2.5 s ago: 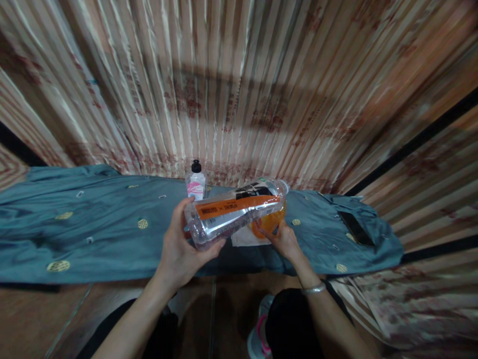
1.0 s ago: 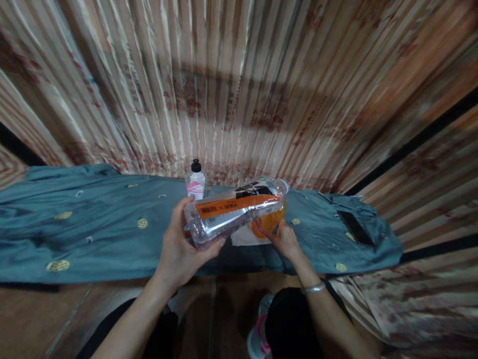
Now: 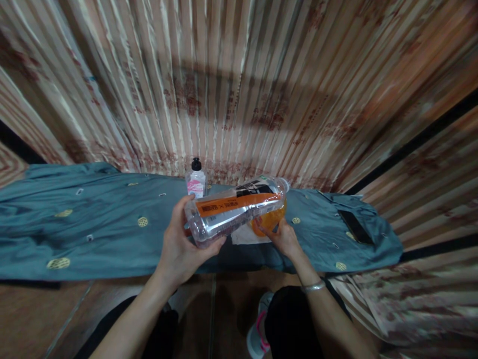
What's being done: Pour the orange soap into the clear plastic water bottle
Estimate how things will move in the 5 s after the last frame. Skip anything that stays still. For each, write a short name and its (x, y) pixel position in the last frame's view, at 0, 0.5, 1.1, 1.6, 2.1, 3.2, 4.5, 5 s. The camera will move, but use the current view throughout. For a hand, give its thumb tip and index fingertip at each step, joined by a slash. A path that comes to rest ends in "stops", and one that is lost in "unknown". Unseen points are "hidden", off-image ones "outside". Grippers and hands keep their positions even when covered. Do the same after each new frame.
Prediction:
right hand: (261, 226)/(270, 215) (261, 227)/(269, 221) (261, 227)/(269, 220) (261, 227)/(269, 217) (259, 226)/(267, 213) (261, 226)/(271, 217) (265, 209)/(283, 179) (264, 202)/(277, 179)

